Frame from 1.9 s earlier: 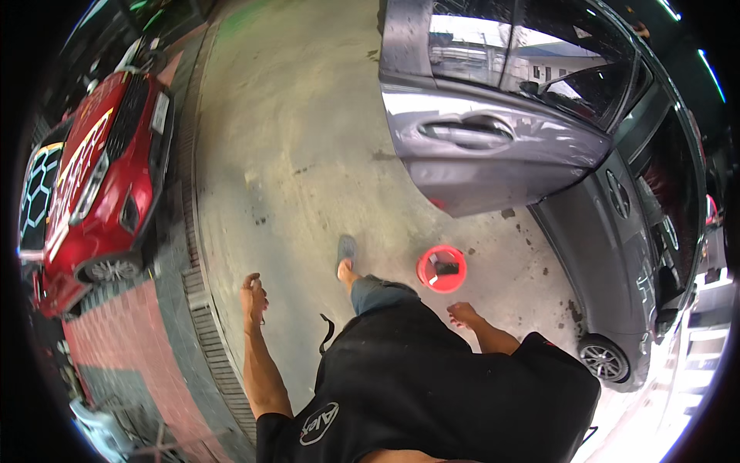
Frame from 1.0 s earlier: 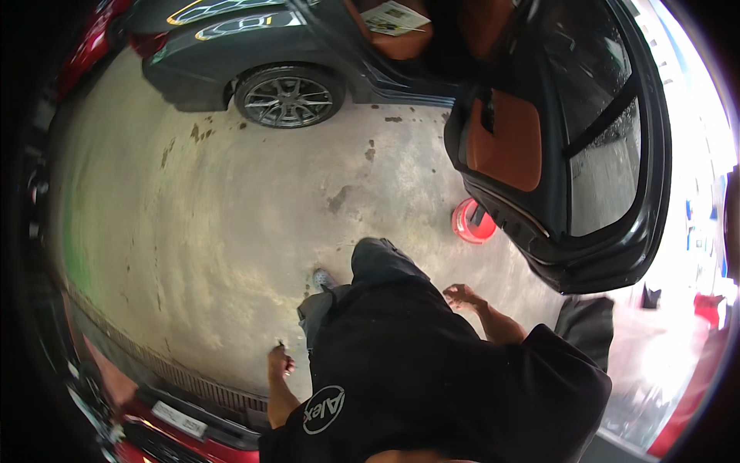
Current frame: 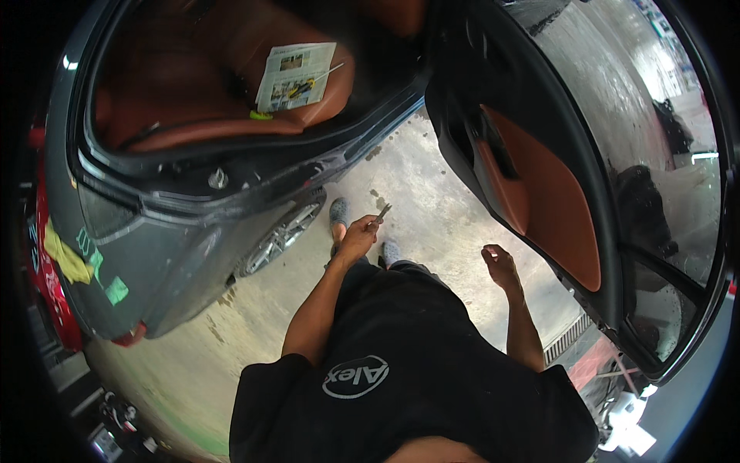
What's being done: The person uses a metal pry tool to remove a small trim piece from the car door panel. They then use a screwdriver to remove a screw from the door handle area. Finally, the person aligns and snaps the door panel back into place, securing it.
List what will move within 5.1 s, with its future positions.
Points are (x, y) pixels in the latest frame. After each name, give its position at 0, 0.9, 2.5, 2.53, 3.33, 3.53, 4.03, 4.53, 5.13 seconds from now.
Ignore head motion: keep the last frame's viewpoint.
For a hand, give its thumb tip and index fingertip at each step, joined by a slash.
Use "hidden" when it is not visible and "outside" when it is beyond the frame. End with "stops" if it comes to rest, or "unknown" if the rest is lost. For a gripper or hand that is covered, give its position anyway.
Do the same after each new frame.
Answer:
metal forked pry tool: (380, 216) hidden (300, 96) (300, 95) (443, 83) (453, 71) (448, 65) (457, 59) (484, 57)
black interior door handle lever: (476, 41) (476, 41) (476, 41) (476, 41) (478, 76) (479, 78) (483, 77) (484, 77) (494, 79)
left hand: (379, 224)/(380, 226) (311, 101)/(312, 107) (307, 93)/(294, 93) (307, 94)/(295, 94) (436, 89)/(442, 84) (446, 78)/(452, 69) (445, 82)/(459, 62) (448, 62)/(454, 57) (481, 42)/(477, 38)
right hand: (484, 251)/(486, 248) (464, 202)/(468, 202) (480, 89)/(500, 75) (480, 88)/(502, 76) (491, 77)/(498, 72) (494, 77)/(500, 72) (494, 75)/(496, 69) (489, 73)/(493, 70) (481, 74)/(489, 66)

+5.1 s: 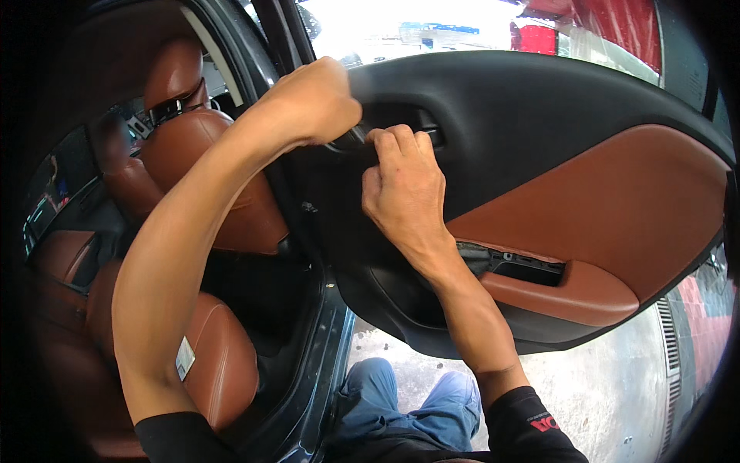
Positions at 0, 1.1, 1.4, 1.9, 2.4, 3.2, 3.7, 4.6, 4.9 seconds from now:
metal forked pry tool: (357, 133) (352, 128) (356, 132) (345, 196) (327, 210) (336, 194) (349, 150) (395, 127) (408, 124)
black interior door handle lever: (399, 138) (400, 140) (405, 138) (412, 138) (407, 149) (411, 145) (402, 147) (433, 141) (439, 139)
left hand: (334, 106)/(326, 113) (331, 131)/(331, 126) (332, 165)/(337, 139) (345, 213)/(343, 195) (323, 223)/(323, 214) (331, 216)/(338, 211) (333, 171)/(340, 152) (375, 127)/(380, 128) (390, 128)/(388, 129)
right hand: (375, 168)/(374, 137) (390, 168)/(380, 137) (389, 169)/(381, 138) (430, 93)/(440, 80) (396, 163)/(391, 142) (407, 159)/(397, 135) (404, 162)/(394, 133) (403, 188)/(405, 161) (389, 190)/(397, 183)

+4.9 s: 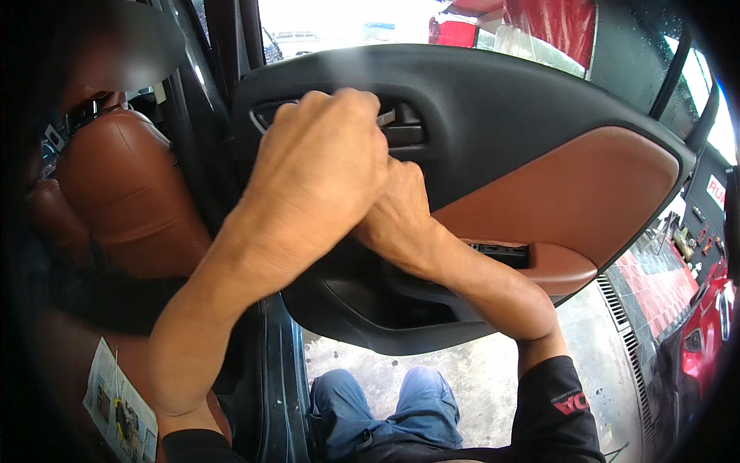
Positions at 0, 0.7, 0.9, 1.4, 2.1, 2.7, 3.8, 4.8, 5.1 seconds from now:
metal forked pry tool: (385, 118) (321, 182) (306, 199) (275, 235) (272, 206) (280, 195) (266, 157) (320, 206) (254, 255)
black interior door handle lever: (401, 135) (400, 132) (400, 131) (376, 137) (391, 141) (372, 134) (364, 141) stops
left hand: (367, 122)/(358, 124) (439, 155)/(423, 144) (371, 165)/(358, 151) (283, 253)/(277, 231) (279, 237)/(277, 222) (292, 194)/(292, 175) (319, 146)/(344, 135) (329, 179)/(338, 178) (263, 251)/(283, 264)
right hand: (345, 193)/(354, 185) (404, 157)/(418, 112) (394, 147)/(397, 105) (374, 151)/(382, 121) (390, 146)/(388, 122) (360, 231)/(355, 210) (363, 182)/(353, 126) (394, 137)/(353, 145) (374, 139)/(358, 160)

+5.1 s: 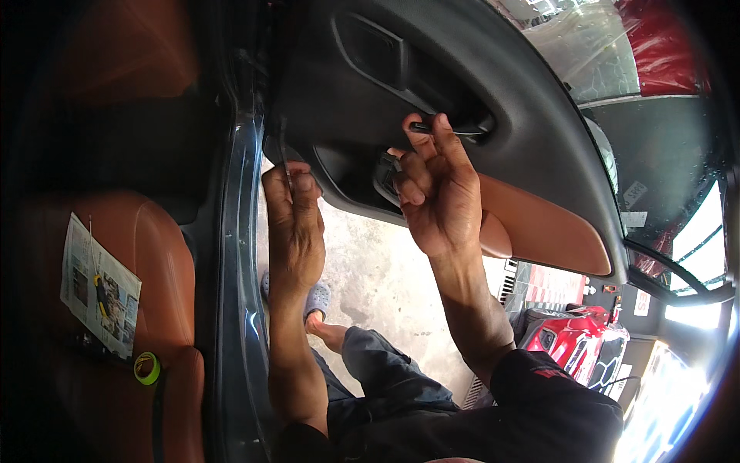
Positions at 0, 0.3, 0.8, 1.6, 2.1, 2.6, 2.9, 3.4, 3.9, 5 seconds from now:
metal forked pry tool: (286, 162) (334, 155) (325, 192) (450, 113) (448, 115) (447, 117) (446, 118) (380, 143) (404, 106) (419, 87)
black interior door handle lever: (445, 130) (444, 130) (444, 126) (461, 132) (458, 129) (482, 132) (458, 136) (445, 126) stops
left hand: (305, 174)/(309, 168) (328, 157)/(333, 142) (326, 219)/(318, 191) (434, 124)/(437, 102) (449, 127)/(453, 104) (461, 156)/(457, 129) (439, 159)/(434, 131) (385, 155)/(382, 126) (395, 133)/(397, 109) (410, 115)/(414, 85)
right hand: (451, 120)/(426, 126) (443, 121)/(426, 123) (444, 114)/(415, 116) (440, 112)/(412, 119) (432, 116)/(406, 114) (439, 128)/(415, 133) (434, 124)/(407, 135) (454, 110)/(442, 142) (453, 118)/(426, 138) (466, 116)/(428, 117)

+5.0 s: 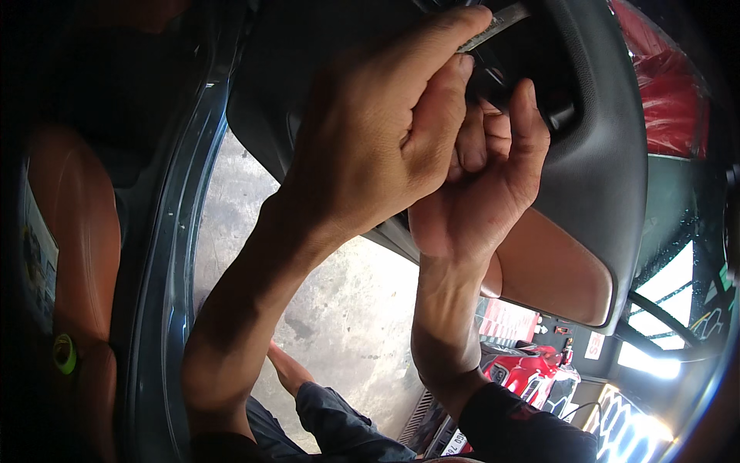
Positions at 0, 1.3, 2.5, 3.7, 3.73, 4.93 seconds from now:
metal forked pry tool: (486, 31) outside hidden hidden hidden hidden
black interior door handle lever: (515, 98) (521, 104) (544, 114) (527, 116) stops
left hand: (460, 68)/(476, 30) (462, 47)/(474, 16) (436, 71)/(491, 54) (389, 95)/(440, 38) (389, 88)/(443, 36) (484, 28)/(481, 7)
right hand: (537, 96)/(489, 78) (507, 84)/(469, 81) (494, 88)/(470, 128) (475, 80)/(471, 149) (475, 79)/(472, 147) (472, 82)/(458, 123)

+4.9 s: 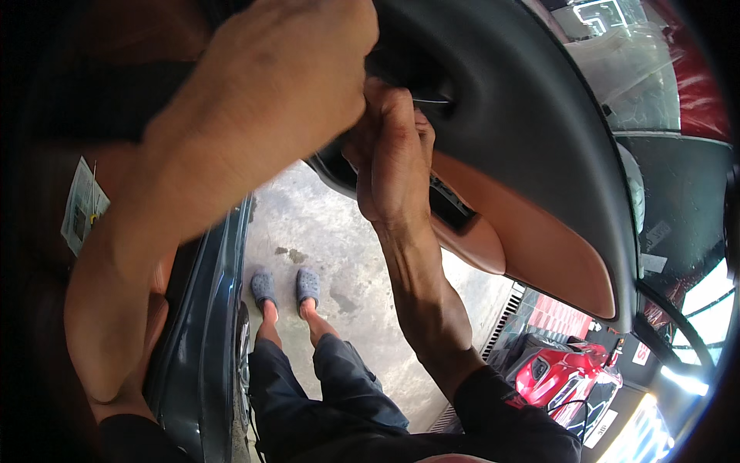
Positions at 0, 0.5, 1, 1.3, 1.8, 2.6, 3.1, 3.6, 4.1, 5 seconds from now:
metal forked pry tool: hidden (361, 59) (362, 57) (347, 68) (321, 88) (147, 275) (114, 266) (105, 272) stops
small black trim piece: (407, 66) (407, 66) (407, 66) (407, 66) (374, 80) (170, 256) (134, 246) (118, 226) (129, 221) (123, 226)
black interior door handle lever: (419, 100) (414, 107) (407, 100) (382, 71) stops
folded newspaper: (83, 206) (83, 206) (83, 206) (83, 206) (83, 206) (83, 206) (83, 206) (83, 206) (83, 206) (71, 244)
left hand: (352, 52)/(359, 32) (330, 89)/(351, 62) (329, 93)/(351, 64) (327, 91)/(346, 63) (311, 123)/(314, 83) (162, 272)/(172, 276) (118, 260)/(123, 257) (108, 266)/(112, 256) (75, 260)/(74, 263) (75, 264)/(72, 265)
right hand: (381, 85)/(369, 118) (383, 84)/(364, 118) (393, 75)/(366, 111) (402, 106)/(426, 96) (410, 107)/(413, 89) (185, 260)/(184, 247) (138, 243)/(143, 227) (123, 223)/(125, 211) (135, 219)/(134, 207) (127, 224)/(128, 212)

